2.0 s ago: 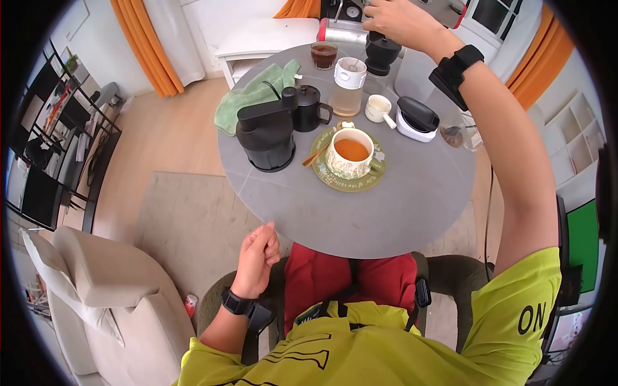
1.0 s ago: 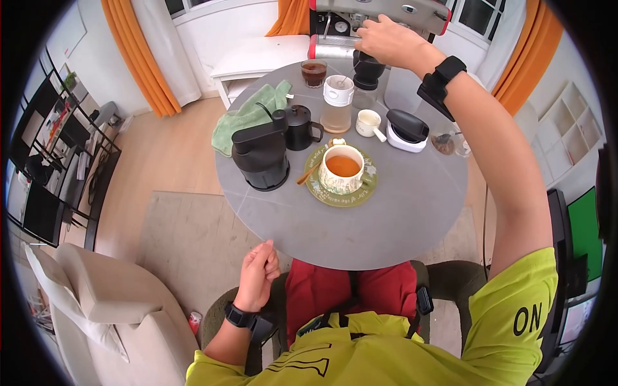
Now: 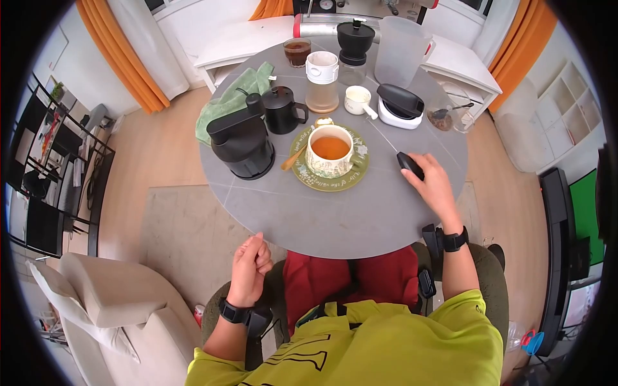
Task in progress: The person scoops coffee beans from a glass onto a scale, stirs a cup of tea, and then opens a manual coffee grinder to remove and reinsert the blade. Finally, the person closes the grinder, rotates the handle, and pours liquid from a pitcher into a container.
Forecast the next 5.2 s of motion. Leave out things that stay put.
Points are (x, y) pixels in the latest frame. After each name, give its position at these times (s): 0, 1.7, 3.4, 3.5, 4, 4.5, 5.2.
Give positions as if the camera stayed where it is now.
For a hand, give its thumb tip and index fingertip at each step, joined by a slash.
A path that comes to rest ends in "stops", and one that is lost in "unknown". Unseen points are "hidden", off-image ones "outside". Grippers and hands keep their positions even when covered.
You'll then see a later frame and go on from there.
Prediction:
white filter cup: (323, 67) (320, 67) (364, 67) (364, 76) (359, 85) stops
left hand: (259, 234)/(256, 254) (266, 240)/(261, 261) (267, 238)/(263, 259) (267, 239)/(263, 259) (265, 238)/(262, 259) (262, 238)/(260, 259) (261, 166)/(206, 141)
right hand: (406, 170)/(411, 157) (315, 71)/(320, 41) (358, 69)/(368, 41) (358, 77)/(367, 48) (353, 89)/(360, 58) (329, 69)/(327, 43) (408, 157)/(398, 159)

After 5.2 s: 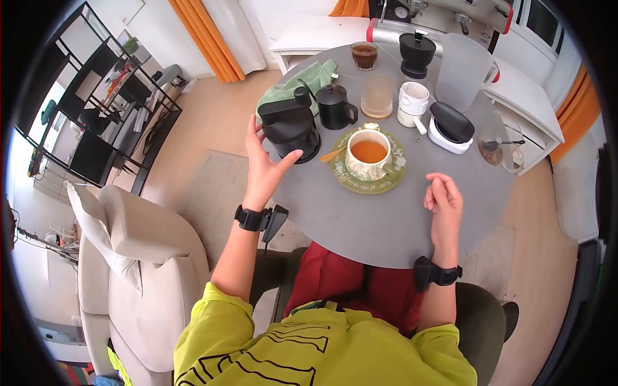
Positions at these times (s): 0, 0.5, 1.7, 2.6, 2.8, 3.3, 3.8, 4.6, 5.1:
left hand: (298, 152)/(255, 120) (395, 101)/(384, 47) (384, 91)/(367, 58) (385, 92)/(367, 62) (386, 90)/(368, 60) (388, 90)/(366, 59) (383, 87)/(363, 55) (384, 90)/(367, 58) (386, 97)/(371, 59)
right hand: (437, 178)/(428, 178) (449, 185)/(439, 188) (421, 213)/(416, 215) unknown

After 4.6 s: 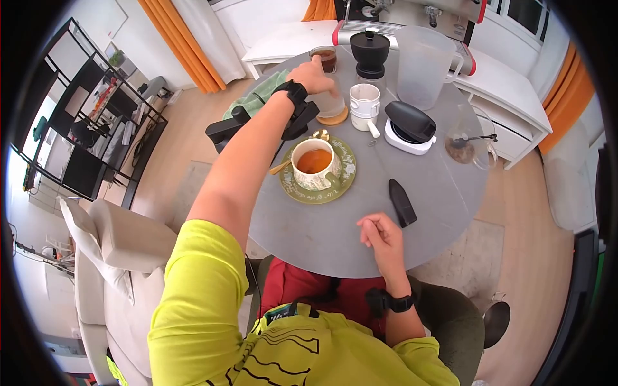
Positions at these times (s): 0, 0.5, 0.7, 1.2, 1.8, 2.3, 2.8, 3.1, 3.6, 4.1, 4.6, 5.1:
white filter cup: (365, 99) (365, 99) (365, 99) (365, 99) (365, 99) (362, 99) (362, 98) (336, 63) (320, 79) stops
left hand: (332, 95)/(316, 64) (336, 102)/(322, 64) (337, 103)/(323, 66) (338, 108)/(323, 69) (270, 156)/(271, 162) (253, 216)/(258, 226) (248, 223)/(253, 233) (249, 225)/(254, 235) (247, 225)/(252, 234) (247, 229)/(251, 235) (252, 234)/(255, 240) unknown

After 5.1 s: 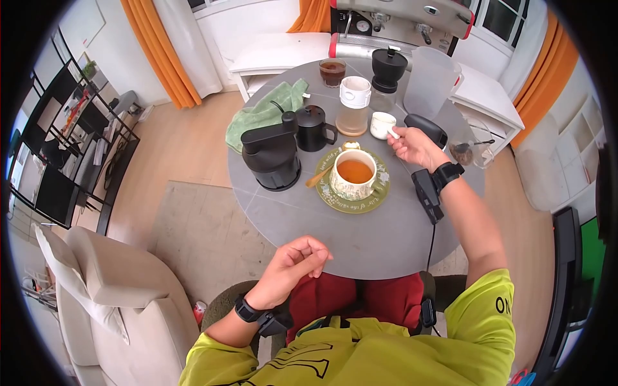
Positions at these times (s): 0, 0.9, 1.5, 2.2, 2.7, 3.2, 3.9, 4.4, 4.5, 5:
small white pitcher with handle: (383, 124) (365, 66) (360, 58) (372, 59) (392, 120) (383, 127) (377, 131) stops
right hand: (394, 127)/(390, 135) (380, 81)/(388, 82) (376, 77)/(386, 76) (383, 74)/(394, 76) (407, 123)/(402, 134) (394, 134)/(390, 143) (363, 93)/(378, 75) unknown

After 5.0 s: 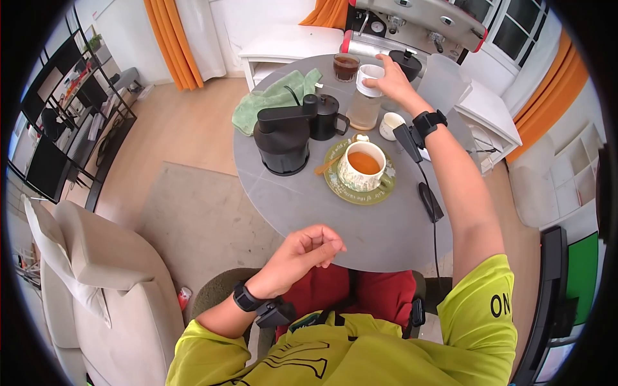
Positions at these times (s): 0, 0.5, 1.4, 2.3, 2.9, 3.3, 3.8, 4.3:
white filter cup: (371, 80) (370, 78) (393, 75) (399, 110) (393, 110) stops
left hand: (337, 244)/(340, 249) (337, 243)/(341, 248) (333, 236)/(330, 248) (333, 235)/(330, 247) (328, 232)/(327, 244) stops
right hand: (365, 83)/(379, 56) (365, 79)/(381, 52) (387, 77)/(402, 58) (391, 114)/(404, 84) (365, 115)/(366, 78) (363, 110)/(364, 75) (360, 101)/(367, 67) (359, 98)/(369, 64)

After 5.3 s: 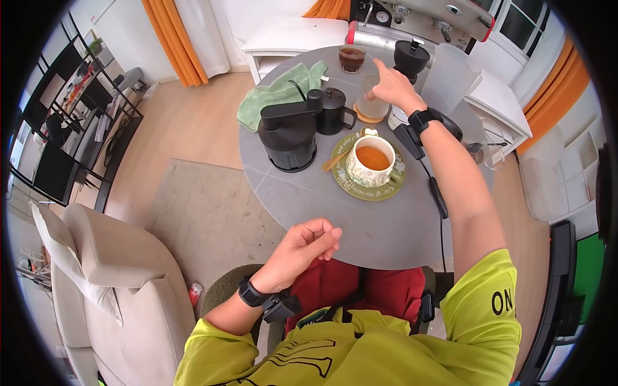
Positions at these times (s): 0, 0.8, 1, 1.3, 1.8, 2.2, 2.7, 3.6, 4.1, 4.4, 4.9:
white filter cup: (399, 113) (399, 113) (399, 113) (399, 113) (415, 106) (408, 66) (377, 77) (384, 80) stops
right hand: (371, 97)/(377, 62) (369, 98)/(375, 65) (367, 102)/(374, 68) (388, 77)/(401, 55) (401, 110)/(412, 82) (397, 66)/(414, 42) (370, 79)/(385, 52) (481, 152)/(480, 148) (510, 140)/(510, 145) (503, 139)/(507, 143) (500, 140)/(498, 137)

